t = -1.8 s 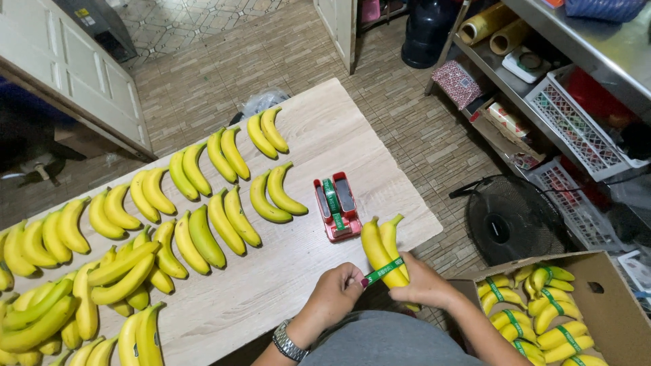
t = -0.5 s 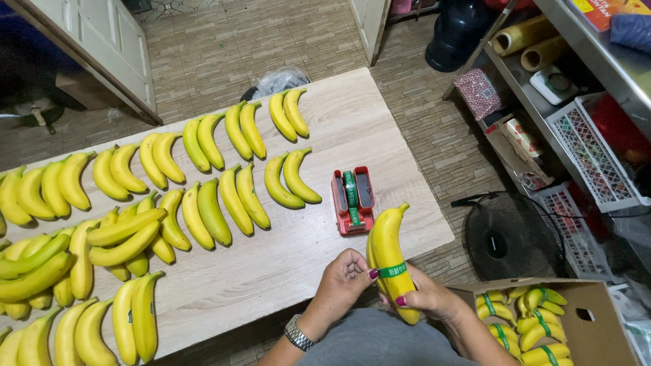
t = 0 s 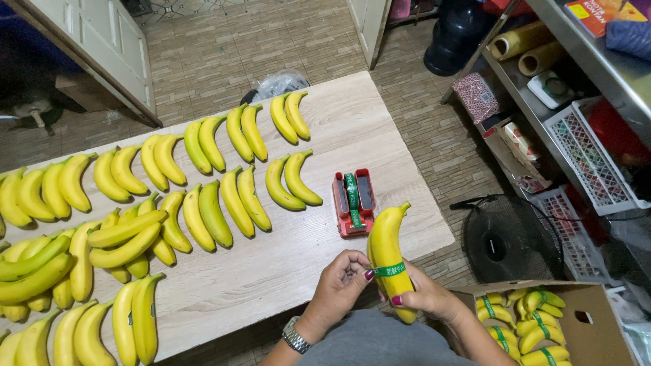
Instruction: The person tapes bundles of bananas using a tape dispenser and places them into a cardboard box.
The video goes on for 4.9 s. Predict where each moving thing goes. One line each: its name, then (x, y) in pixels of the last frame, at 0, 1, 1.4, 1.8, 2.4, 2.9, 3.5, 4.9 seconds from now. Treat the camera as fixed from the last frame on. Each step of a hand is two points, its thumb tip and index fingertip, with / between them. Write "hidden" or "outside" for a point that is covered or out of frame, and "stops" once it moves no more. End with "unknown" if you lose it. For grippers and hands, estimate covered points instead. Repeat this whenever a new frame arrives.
pair of yellow bananas: (389, 262) (403, 252) (335, 263) (309, 255) (320, 245) stops
green printed tape strip: (389, 270) (352, 261) (225, 311) (279, 271) (270, 258) (254, 268) (242, 259) hidden
left hand: (370, 272)/(370, 265) (314, 254)/(321, 262) (252, 279)/(264, 287) (256, 253)/(268, 253) (249, 259)/(258, 255) (249, 246)/(264, 251) (249, 229)/(263, 237) (247, 225)/(279, 208)
right hand: (394, 298)/(379, 272) (415, 300)/(401, 241) (352, 297)/(338, 249) (326, 281)/(322, 234) (283, 262)/(276, 258) (258, 276)/(252, 272) (234, 285)/(232, 267) (259, 213)/(273, 174)

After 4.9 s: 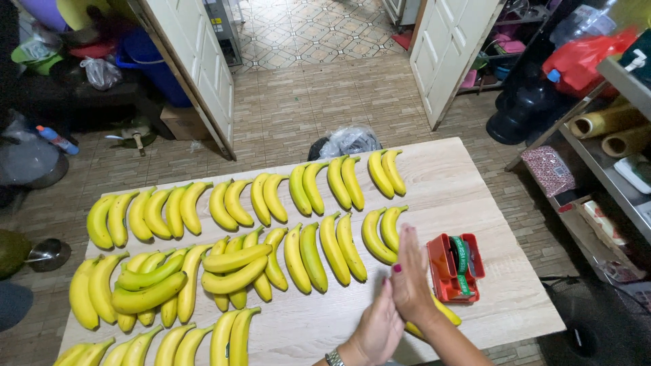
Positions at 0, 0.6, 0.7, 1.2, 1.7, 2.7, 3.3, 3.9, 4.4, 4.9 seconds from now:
pair of yellow bananas: (431, 313) (431, 313) (431, 313) (431, 313) (414, 305) (394, 306) (393, 306) (391, 304) (454, 342) (472, 334)
left hand: (388, 278)/(409, 263) (373, 257)/(379, 256) (365, 235)/(370, 236) (366, 154)/(359, 145) (393, 310)/(385, 291) (386, 298)/(390, 280) (382, 299)/(384, 279) (383, 296)/(387, 280) (413, 300)/(411, 285) (460, 289)/(464, 297)
right hand: (400, 267)/(406, 229) (455, 316)/(460, 285) (455, 314)/(461, 284) (444, 352)/(456, 322) (431, 308)/(435, 309) (409, 320)/(408, 295) (393, 334)/(406, 295) (392, 336)/(408, 293) outside/(459, 321) (506, 354)/(475, 312)

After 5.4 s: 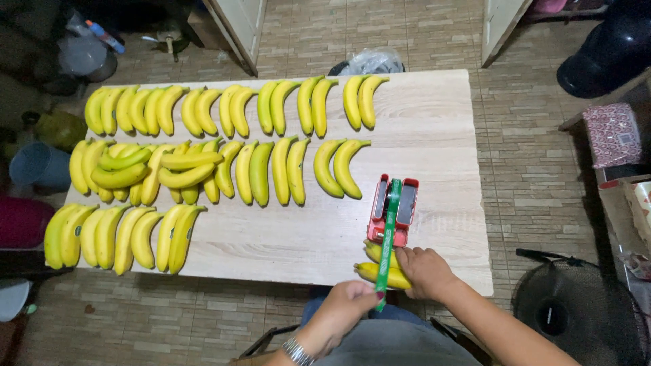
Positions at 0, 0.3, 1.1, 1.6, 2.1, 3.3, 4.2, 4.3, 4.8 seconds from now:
pair of yellow bananas: (387, 266) (362, 267) (358, 243) (360, 247) (363, 246) (366, 251) (363, 260) (364, 263) (374, 272)
green printed tape strip: (386, 259) (367, 279) (366, 271) (365, 274) (364, 273) (376, 254) (367, 258) (366, 256) (377, 255)
left hand: (379, 294)/(375, 301) (356, 323)/(352, 330) (360, 321)/(358, 329) (354, 324)/(352, 330) (355, 325)/(352, 332) (357, 257)/(365, 244) (360, 253)/(358, 234) (361, 253)/(359, 233) (368, 263)/(366, 247)
right hand: (410, 293)/(397, 252) (382, 298)/(366, 250) (375, 269)/(372, 236) (375, 283)/(378, 236) (384, 279)/(372, 223) (381, 284)/(370, 232) (367, 295)/(373, 235) (376, 276)/(376, 240) (388, 235)/(380, 238)

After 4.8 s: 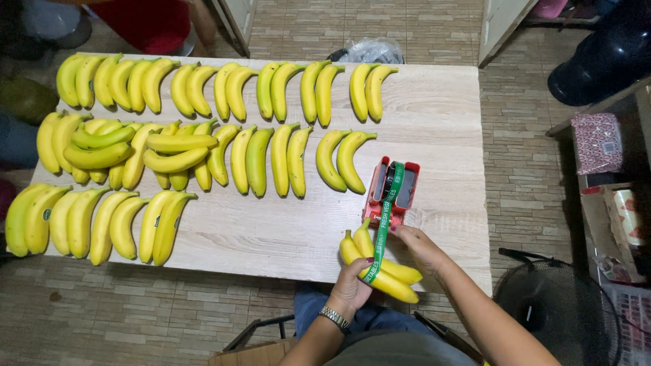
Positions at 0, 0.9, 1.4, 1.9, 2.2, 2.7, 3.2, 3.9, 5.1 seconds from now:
pair of yellow bananas: (377, 267) (364, 270) (343, 304) (332, 312) (323, 303) (296, 241) (343, 226) outside outside
green printed tape strip: (379, 250) (368, 262) (351, 290) (335, 310) (324, 305) (295, 241) (342, 235) outside hidden
left hand: (373, 259)/(369, 242) (360, 265)/(357, 248) (327, 317)/(332, 247) (297, 341)/(320, 276) (285, 332)/(316, 264) (286, 242)/(304, 199) (344, 216)/(349, 195) (402, 296)/(408, 296) (448, 355)/(448, 349)
right hand: (391, 229)/(382, 233) (381, 234)/(378, 235) (368, 252)/(361, 247) (341, 260)/(333, 262) (324, 257)/(323, 242) (315, 238)/(320, 201) (327, 263)/(352, 225) outside outside

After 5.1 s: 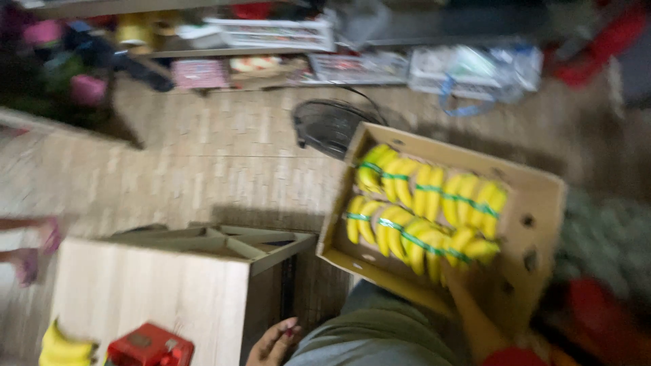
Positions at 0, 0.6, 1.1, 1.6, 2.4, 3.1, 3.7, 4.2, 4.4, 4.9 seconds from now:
left hand: (290, 332)/(294, 320) outside/(263, 363) outside outside outside outside outside outside outside outside

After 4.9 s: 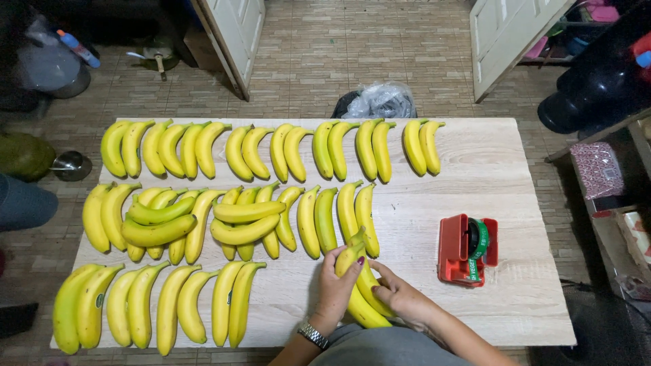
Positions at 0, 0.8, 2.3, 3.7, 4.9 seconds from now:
pair of curved yellow bananas: (362, 285) (353, 279) (465, 319) (473, 311) (486, 318)
green printed tape strip: hidden hidden (474, 269) (476, 310) (467, 304)
left hand: (359, 258)/(351, 250) (350, 253)/(346, 229) (410, 267)/(414, 254) (472, 363)/outside (443, 342)/(444, 346)
right hand: (372, 286)/(365, 257) (367, 289)/(361, 258) (467, 340)/(445, 308) (477, 322)/(457, 318) (494, 326)/(465, 321)

